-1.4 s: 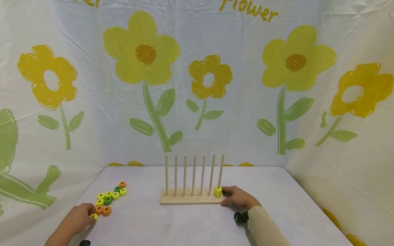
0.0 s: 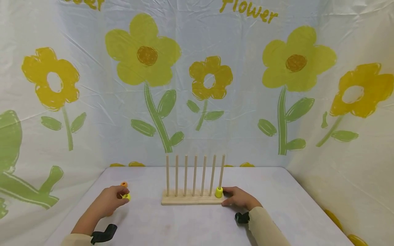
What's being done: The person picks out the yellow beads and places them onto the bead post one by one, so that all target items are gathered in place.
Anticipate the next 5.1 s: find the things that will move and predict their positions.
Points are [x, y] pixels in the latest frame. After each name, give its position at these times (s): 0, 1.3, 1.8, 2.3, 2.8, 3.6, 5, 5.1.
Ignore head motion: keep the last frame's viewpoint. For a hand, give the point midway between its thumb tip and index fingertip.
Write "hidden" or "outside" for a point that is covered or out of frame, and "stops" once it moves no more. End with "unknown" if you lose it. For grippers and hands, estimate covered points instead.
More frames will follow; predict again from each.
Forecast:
yellow bead: [126, 197] [163, 175] [171, 169] [178, 166] [186, 163] [201, 157] [220, 151] [221, 151]
left hand: [129, 199] [165, 175] [173, 171] [181, 167] [187, 164] [202, 158] [221, 151] [222, 151]

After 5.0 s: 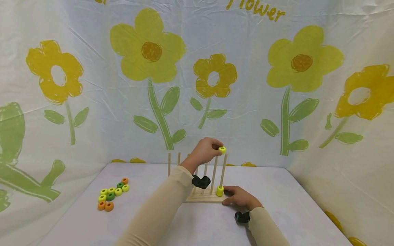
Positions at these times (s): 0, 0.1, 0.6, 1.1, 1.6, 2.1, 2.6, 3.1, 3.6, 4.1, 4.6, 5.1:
yellow bead: [222, 150] [223, 150] [227, 150] [227, 152] [221, 185] stops
left hand: [224, 150] [225, 150] [228, 151] [229, 152] [228, 153] [222, 148] [209, 146] [192, 144] [174, 145] [163, 149] [153, 157] [144, 167]

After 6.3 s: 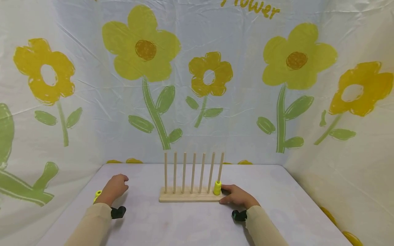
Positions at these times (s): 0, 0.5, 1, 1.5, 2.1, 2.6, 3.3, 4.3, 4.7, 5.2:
yellow bead: [122, 189] [122, 189] [125, 189] [129, 186] [134, 184] [139, 185] [143, 185] [164, 180] [176, 178] [187, 174]
left hand: [126, 185] [123, 189] [122, 190] [128, 189] [136, 185] [140, 187] [145, 187] [164, 181] [176, 178] [187, 174]

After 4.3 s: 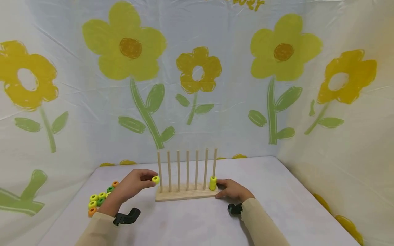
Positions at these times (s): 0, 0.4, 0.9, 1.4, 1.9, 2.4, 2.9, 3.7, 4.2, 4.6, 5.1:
yellow bead: [156, 180] [167, 177] [178, 172] [192, 163] [203, 156] [210, 147] [213, 144] [216, 146] [216, 149] [213, 176] [213, 176]
left hand: [157, 181] [169, 177] [181, 172] [193, 163] [205, 156] [212, 147] [214, 144] [217, 146] [217, 147] [217, 147] [208, 145]

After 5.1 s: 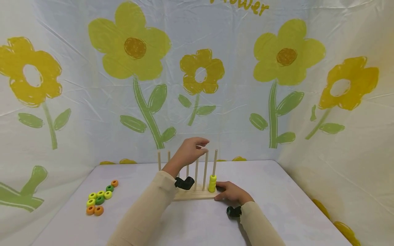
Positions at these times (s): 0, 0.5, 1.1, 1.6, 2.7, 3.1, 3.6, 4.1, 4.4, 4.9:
left hand: [210, 146] [192, 149] [169, 152] [153, 161] [125, 182] [117, 186] [112, 192] [109, 195] [109, 195] [113, 193]

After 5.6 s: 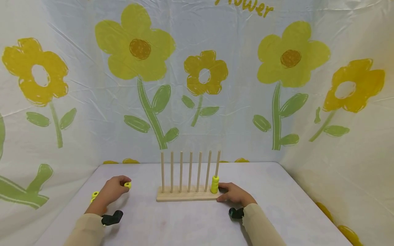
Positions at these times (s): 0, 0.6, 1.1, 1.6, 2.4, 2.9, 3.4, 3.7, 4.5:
yellow bead: [127, 185] [139, 180] [147, 175] [158, 172] [178, 167] [188, 162] [197, 158] [201, 154] [213, 148]
left hand: [129, 187] [141, 182] [150, 176] [161, 172] [180, 169] [191, 163] [199, 158] [204, 155] [215, 149]

